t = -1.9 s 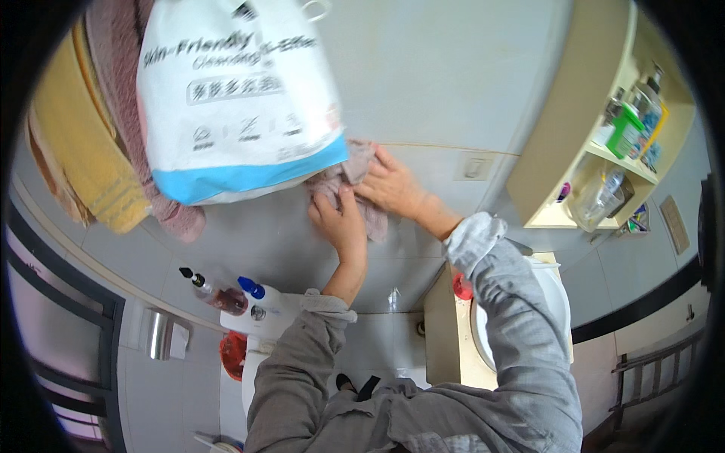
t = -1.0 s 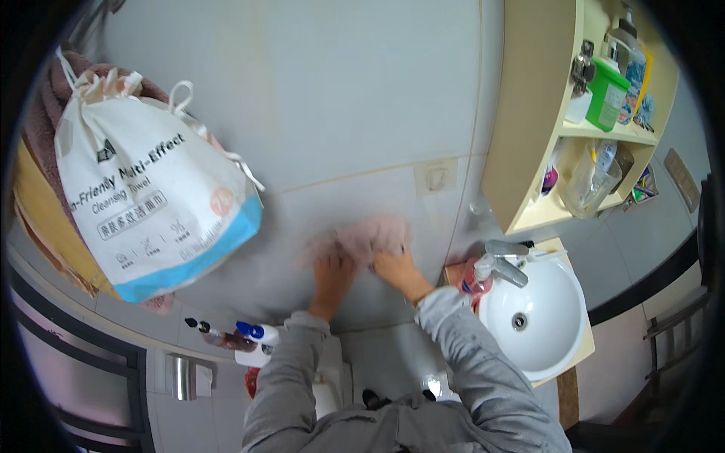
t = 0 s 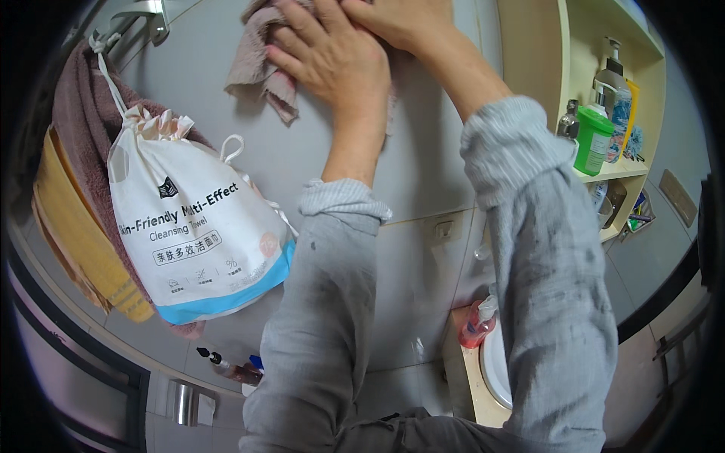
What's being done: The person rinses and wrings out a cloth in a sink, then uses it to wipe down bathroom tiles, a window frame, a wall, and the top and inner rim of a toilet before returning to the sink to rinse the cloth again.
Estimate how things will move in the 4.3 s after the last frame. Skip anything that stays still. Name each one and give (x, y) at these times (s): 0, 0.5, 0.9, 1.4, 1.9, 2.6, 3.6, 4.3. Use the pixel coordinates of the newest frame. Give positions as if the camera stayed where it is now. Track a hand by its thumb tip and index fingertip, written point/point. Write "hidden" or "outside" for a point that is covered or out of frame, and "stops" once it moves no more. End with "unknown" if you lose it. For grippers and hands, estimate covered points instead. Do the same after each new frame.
pink cleaning cloth: (278, 51) (368, 149) (259, 77) outside (406, 148) (385, 274) (425, 266) (408, 326)
left hand: (343, 24)/outside (360, 198)/(346, 167) (301, 113)/(247, 122) outside (403, 73)/(388, 27) (377, 297)/(375, 282) (413, 294)/(427, 281) (389, 336)/(401, 329)
right hand: outside (370, 176)/(383, 141) (274, 100)/(268, 67) outside (410, 54)/(426, 18) (400, 290)/(402, 281) (418, 285)/(434, 278) (394, 333)/(395, 333)

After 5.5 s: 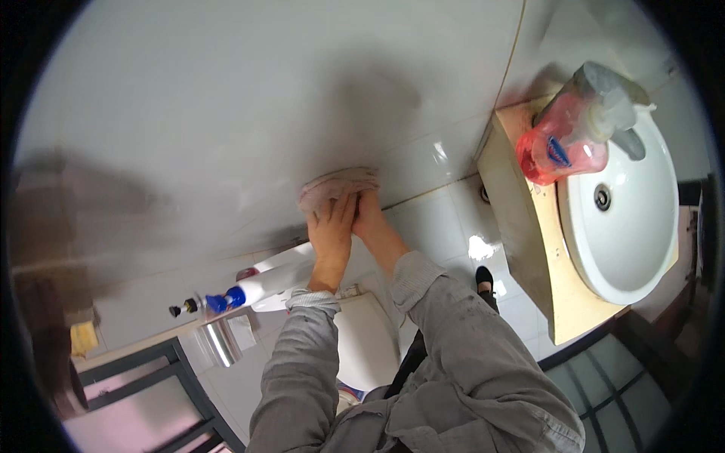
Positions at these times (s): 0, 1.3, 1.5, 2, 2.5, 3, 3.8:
pink cleaning cloth: (338, 187) (328, 170) (434, 220) (613, 201) (593, 187) (597, 185) (600, 173)
chrome faucet lever: (612, 83) (612, 83) (612, 83) (612, 83) (596, 58) (610, 55) (610, 55)
left hand: (347, 215)/(350, 196) (351, 203)/(325, 190) (434, 264)/(403, 238) (590, 250)/(595, 211) (580, 191)/(568, 171) (578, 154)/(587, 158) (595, 184)/(578, 174)
right hand: (354, 180)/(340, 177) (334, 200)/(341, 197) (435, 271)/(437, 254) (633, 211)/(634, 210) (620, 55)/(594, 50) (568, 116)/(559, 127) (589, 150)/(589, 146)

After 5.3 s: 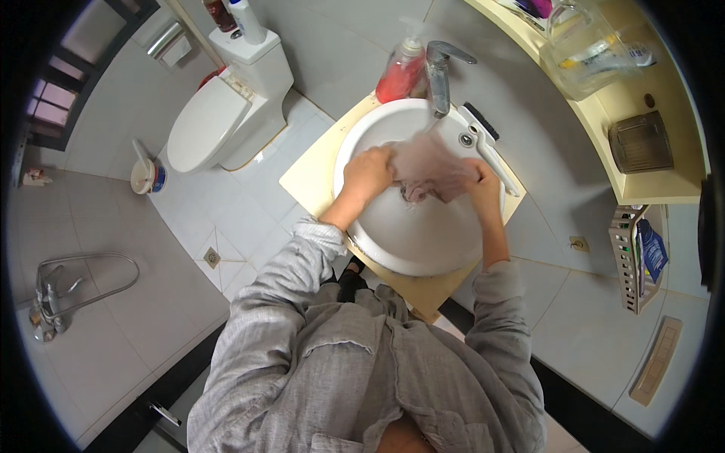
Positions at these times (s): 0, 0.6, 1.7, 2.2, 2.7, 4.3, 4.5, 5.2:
pink cleaning cloth: (431, 170) (416, 163) (446, 176) (417, 173) (424, 177) (428, 229) (419, 210) (219, 150)
left hand: (385, 166)/(386, 148) (476, 131)/(488, 114) (427, 165)/(435, 164) (391, 145)/(414, 155) (421, 166)/(423, 156) (436, 229)/(445, 216) (420, 202)/(422, 183) (200, 165)/(206, 157)
right hand: (460, 174)/(464, 159) (414, 172)/(418, 151) (466, 155)/(447, 148) (429, 153)/(430, 141) (441, 162)/(426, 158) (412, 126)/(417, 126) (435, 90)/(450, 68) (220, 135)/(226, 125)

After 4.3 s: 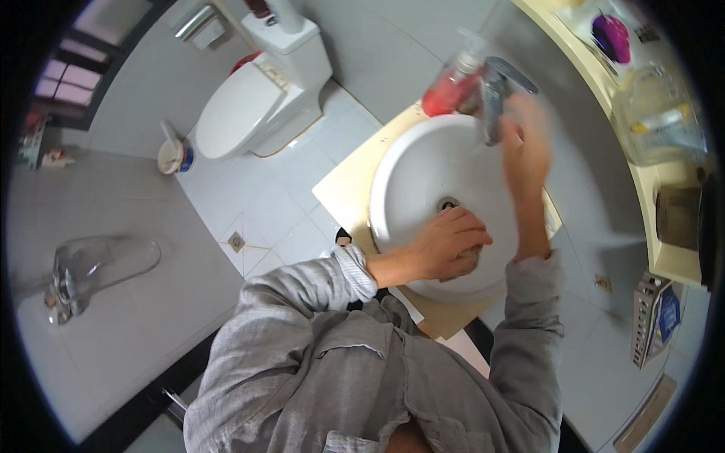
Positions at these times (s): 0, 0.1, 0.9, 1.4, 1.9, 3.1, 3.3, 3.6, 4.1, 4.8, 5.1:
pink cleaning cloth: (462, 260) (457, 244) (249, 150) (206, 120) (223, 88) (210, 146) (252, 130) (271, 98) (218, 160) (296, 126) (281, 113)
white toilet lid: (238, 111) (238, 111) (238, 111) (238, 111) (238, 111) (238, 111) (238, 111) (238, 111) (254, 132) (211, 69) (256, 39)
chrome faucet lever: (513, 75) (498, 69) (508, 78) (508, 78) (508, 78) hidden hidden hidden hidden hidden hidden
left hand: (470, 261)/(481, 250) (460, 235)/(464, 216) (229, 162)/(236, 153) (178, 124)/(178, 121) (201, 111)/(200, 101) (228, 159)/(221, 154) (261, 141)/(257, 131) (238, 122)/(230, 118) (194, 169)/(207, 172) (195, 76)/(194, 75) (241, 30)/(238, 20)
right hand: (460, 149)/(466, 149) (490, 111)/(508, 89) (250, 135)/(258, 125) (236, 122)/(234, 109) (231, 109)/(237, 93) (222, 161)/(220, 148) (268, 139)/(264, 128) (272, 109)/(286, 87) (234, 167)/(230, 161) (293, 126)/(304, 122) (282, 116)/(292, 112)

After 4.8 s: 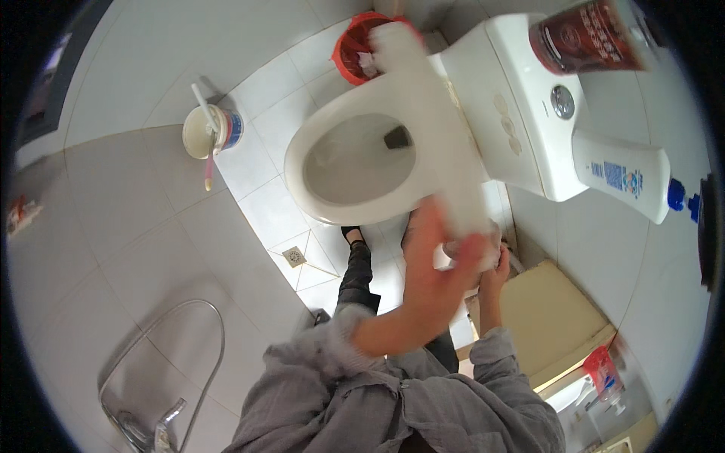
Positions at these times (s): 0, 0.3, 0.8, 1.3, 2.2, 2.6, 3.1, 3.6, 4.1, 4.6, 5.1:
pink cleaning cloth: (481, 249) (470, 216) (422, 88) (420, 186) (369, 80) (337, 183) (540, 62) (514, 165) (412, 171) (302, 137) (328, 194)
white toilet lid: (439, 130) (531, 107) stops
left hand: (470, 245)/(452, 209) (603, 217)/(608, 159) (416, 210)/(407, 185) (378, 255)/(373, 242) (315, 274)/(315, 267) (317, 257)/(315, 250) (524, 64)/(522, 48) (495, 158)/(501, 152) (393, 156)/(388, 144) (277, 137)/(288, 134) (336, 226)/(343, 217)
right hand: (483, 256)/(490, 243) (478, 236)/(485, 225) (415, 110)/(417, 88) (404, 205)/(403, 190) (357, 100)/(357, 83) (341, 198)/(331, 188) (513, 91)/(510, 57) (500, 184)/(497, 159) (414, 174)/(413, 151) (290, 141)/(294, 133) (334, 215)/(332, 206)

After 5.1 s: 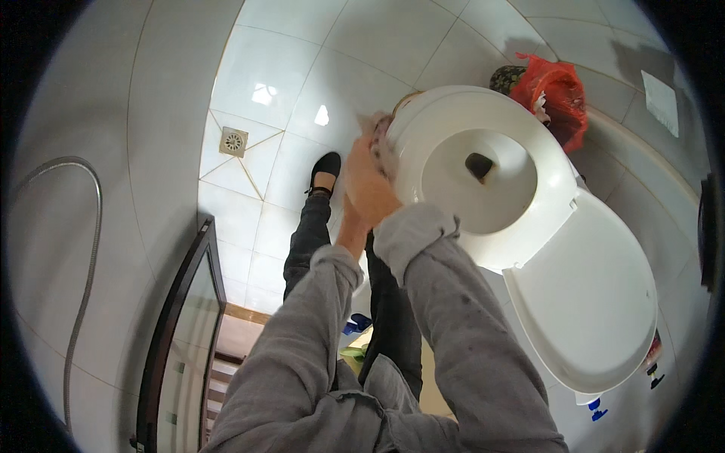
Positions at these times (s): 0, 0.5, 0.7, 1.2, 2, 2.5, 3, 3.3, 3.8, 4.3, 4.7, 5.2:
pink cleaning cloth: (381, 142) (378, 142) (391, 203) (397, 334) (447, 296) (571, 190) (512, 220) (508, 278) (580, 228) (524, 303) (495, 370) (545, 431)
white toilet seat ring: (478, 179) (478, 179) (478, 179) (478, 179) (478, 179) (463, 167) (493, 189) (546, 259) (572, 307) (592, 327) (596, 305) (597, 313)
left hand: (355, 182)/(369, 178) (350, 179)/(360, 176) (360, 213)/(372, 212) (382, 333)/(381, 327) (434, 284)/(431, 264) (381, 218)/(409, 192) (391, 240)/(424, 226) (464, 314)/(484, 308) (498, 353)/(508, 353) (530, 372)/(532, 381) (555, 349)/(573, 376) (585, 368)/(610, 376)
right hand: (365, 169)/(371, 158) (367, 190)/(364, 179) (370, 226)/(368, 216) (392, 349)/(397, 342) (455, 309)/(468, 301) (545, 179)/(555, 169) (480, 235)/(485, 227) (488, 286)/(491, 281) (576, 215)/(589, 208) (500, 317)/(505, 306) (478, 379)/(494, 375) (531, 442)/(545, 440)

